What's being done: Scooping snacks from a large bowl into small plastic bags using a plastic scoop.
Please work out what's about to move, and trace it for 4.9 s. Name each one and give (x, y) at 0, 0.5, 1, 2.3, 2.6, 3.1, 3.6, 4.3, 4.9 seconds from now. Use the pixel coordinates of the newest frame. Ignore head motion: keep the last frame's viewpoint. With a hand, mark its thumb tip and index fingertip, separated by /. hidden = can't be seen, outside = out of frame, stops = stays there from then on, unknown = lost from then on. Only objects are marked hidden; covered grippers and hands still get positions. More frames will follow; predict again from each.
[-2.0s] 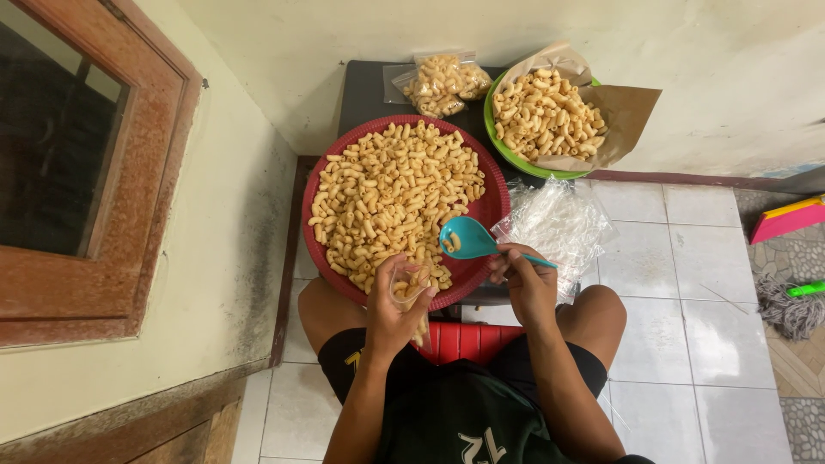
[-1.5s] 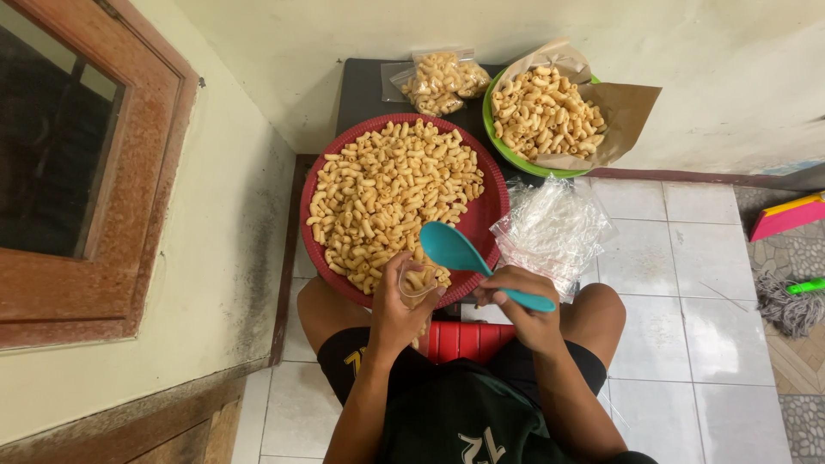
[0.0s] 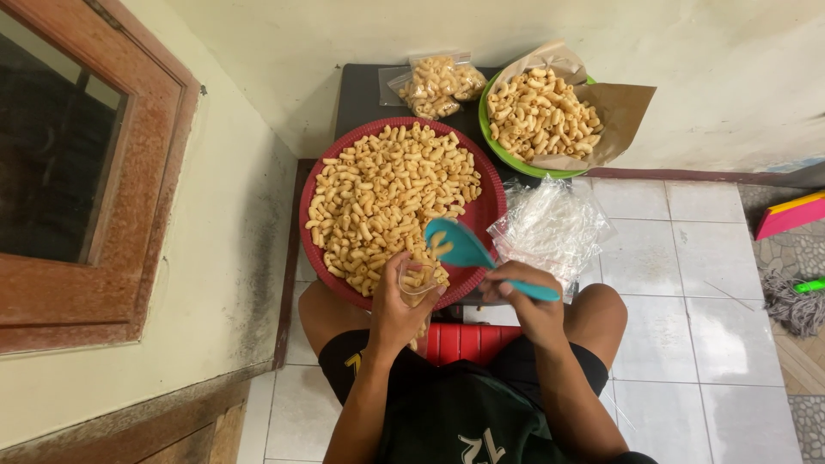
teal plastic scoop: (473, 254) (491, 229) (471, 247) (488, 258) (475, 266) (466, 268) (471, 257) (434, 319) (479, 251)
small clear plastic bag of snacks: (416, 290) (414, 300) (411, 301) (403, 326) (395, 332) (398, 329) (402, 323) (405, 321) (397, 323)
left hand: (446, 289)/(411, 254) (430, 285)/(413, 260) (439, 297)/(405, 269) (426, 314)/(392, 292) (418, 318)/(381, 295) (416, 310)/(381, 290) (418, 305)/(385, 287) (432, 311)/(390, 285) (425, 313)/(386, 288)
right hand: (495, 287)/(484, 278) (500, 247)/(492, 237) (484, 257)/(474, 251) (494, 274)/(487, 265) (485, 279)/(476, 271) (490, 279)/(476, 269) (508, 274)/(489, 260) (454, 347)/(440, 335) (495, 254)/(486, 251)

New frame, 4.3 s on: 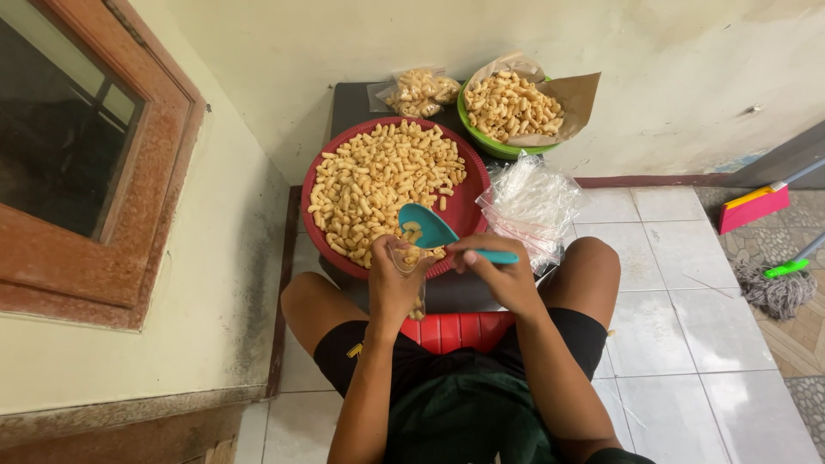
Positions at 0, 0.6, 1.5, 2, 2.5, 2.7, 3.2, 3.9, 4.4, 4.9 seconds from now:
teal plastic scoop: (441, 233) (474, 175) (453, 202) (466, 200) (435, 224) (444, 204) (458, 208) (460, 204) (442, 217) (456, 202)
left hand: (436, 258)/(395, 239) (429, 257)/(391, 238) (409, 246)/(375, 232) (417, 252)/(384, 235) (428, 254)/(389, 234) (423, 252)/(388, 234) (416, 248)/(388, 233) (417, 251)/(386, 234) (427, 254)/(387, 230) (419, 251)/(387, 230)
right hand: (462, 254)/(448, 251) (489, 172)/(481, 177) (455, 198)/(451, 201) (493, 183)/(481, 193) (461, 230)/(451, 237) (466, 209)/(454, 214) (459, 195)/(457, 214) (488, 189)/(473, 197) (477, 223)/(460, 222) (470, 209)/(460, 210)

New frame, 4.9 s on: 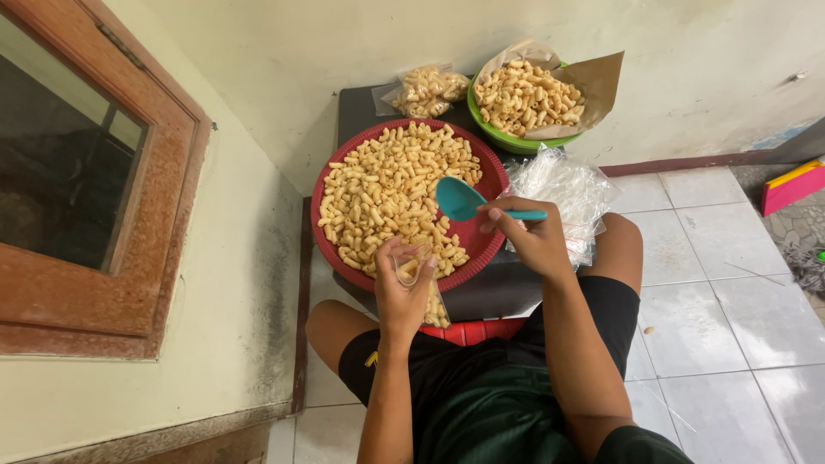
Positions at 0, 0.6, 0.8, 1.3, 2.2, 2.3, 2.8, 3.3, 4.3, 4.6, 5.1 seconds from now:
teal plastic scoop: (473, 205) (462, 253) (464, 221) (487, 200) (484, 212) (485, 209) (465, 221) (488, 207) (478, 213) (474, 212) (479, 204)
small clear plastic bag of snacks: (420, 284) (395, 282) (389, 281) (408, 285) (424, 289) stops
left hand: (435, 260)/(400, 239) (399, 256)/(363, 238) (390, 255)/(355, 239) (410, 258)/(375, 237) (437, 263)/(402, 240) (437, 264)/(403, 240) (446, 266)/(405, 240) (431, 259)/(408, 240) stops
right hand: (489, 212)/(477, 213) (472, 232)/(471, 250) (480, 209)/(475, 224) (491, 193)/(490, 202) (513, 184)/(495, 201) (517, 184)/(496, 199) (507, 209)/(484, 214) (514, 192)/(500, 200) (493, 192)/(482, 205) (494, 191)/(481, 202) (513, 183)/(491, 193)

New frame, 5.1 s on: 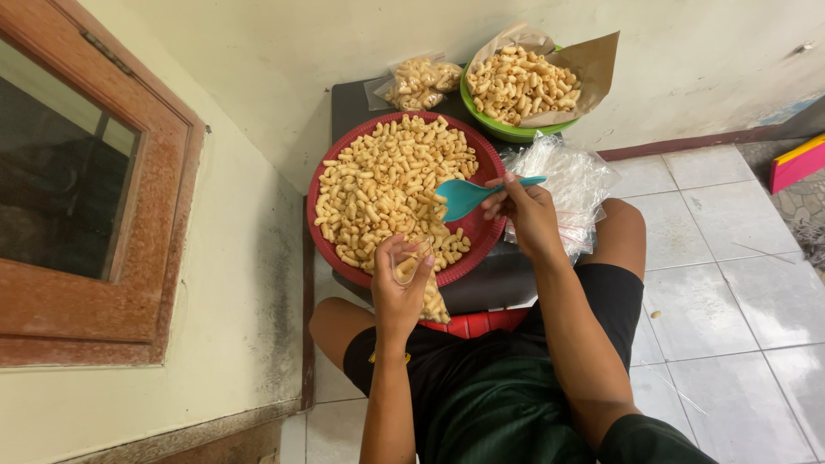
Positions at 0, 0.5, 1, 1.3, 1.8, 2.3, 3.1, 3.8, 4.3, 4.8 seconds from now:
teal plastic scoop: (474, 196) (461, 215) (457, 216) (454, 225) (490, 200) (484, 197) (474, 225) stops
small clear plastic bag of snacks: (420, 281) (423, 283) (423, 283) (424, 281) (422, 283) (414, 282) (412, 286) (410, 268) (430, 240) (374, 240)
left hand: (429, 256)/(401, 237) (444, 261)/(407, 238) (444, 262)/(405, 236) (444, 262)/(406, 235) (410, 251)/(411, 243) (397, 251)/(393, 245) (400, 248)/(378, 250) (393, 258)/(366, 255) (460, 271)/(419, 230) (425, 259)/(365, 232)
right hand: (508, 172)/(486, 184) (508, 192)/(481, 203) (506, 199)/(477, 207) (490, 234)/(473, 235) (500, 187)/(494, 200) (484, 188)/(482, 201) (502, 249)/(487, 237) (429, 318)/(420, 250) (453, 295)/(448, 250) (508, 250)/(523, 224)

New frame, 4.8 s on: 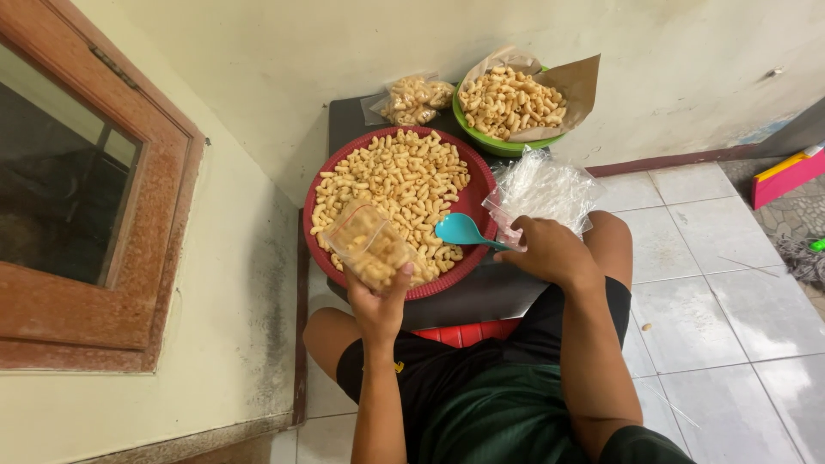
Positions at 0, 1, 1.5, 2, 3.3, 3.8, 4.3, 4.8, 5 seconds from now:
teal plastic scoop: (469, 233) (466, 207) (473, 186) (479, 186) (480, 206) (473, 190) (483, 201) (458, 222) (465, 214)
small clear plastic bag of snacks: (370, 246) (402, 245) (413, 249) (400, 243) (398, 244) (415, 253) (398, 244) stops
left hand: (419, 265)/(361, 239) (430, 271)/(390, 245) (434, 277)/(397, 249) (427, 269)/(387, 246) (426, 270)/(387, 245) (434, 276)/(398, 249) (423, 267)/(383, 244) stops
right hand: (500, 258)/(514, 233) (491, 200)/(482, 200) (510, 201)/(499, 196) (499, 206)/(491, 198) (506, 202)/(496, 200) (509, 214)/(500, 205) (501, 209)/(493, 202) (473, 224)/(466, 218) (483, 213)/(476, 208)

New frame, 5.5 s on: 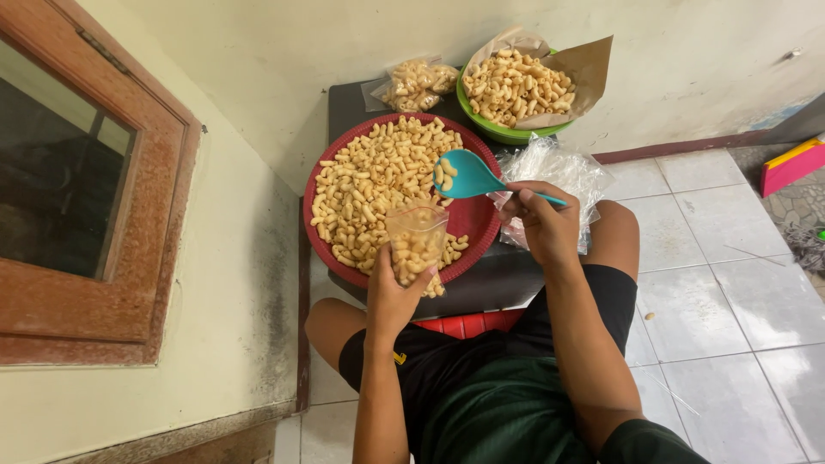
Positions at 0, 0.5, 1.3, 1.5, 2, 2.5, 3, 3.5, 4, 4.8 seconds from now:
teal plastic scoop: (482, 179) (471, 189) (470, 201) (468, 213) (467, 212) (472, 200) (474, 187) (486, 200) (471, 211) (471, 194)
small clear plastic bag of snacks: (416, 242) (422, 244) (393, 235) (395, 234) (398, 237) (400, 236) (417, 242) (391, 237) (389, 236) (420, 244)
left hand: (434, 268)/(398, 242) (442, 270)/(405, 241) (425, 259)/(374, 230) (425, 259)/(380, 231) (428, 261)/(385, 234) (427, 261)/(385, 236) (437, 268)/(396, 239) (424, 257)/(381, 232) (415, 255)/(379, 230) (437, 264)/(408, 241)
right hand: (523, 194)/(512, 187) (512, 221)/(501, 212) (478, 213)/(473, 205) (485, 212)/(480, 208) (485, 211)/(479, 206) (504, 199)/(495, 195) (506, 221)/(499, 211) (495, 202)/(489, 201) (495, 203)/(487, 202) (505, 224)/(497, 215)

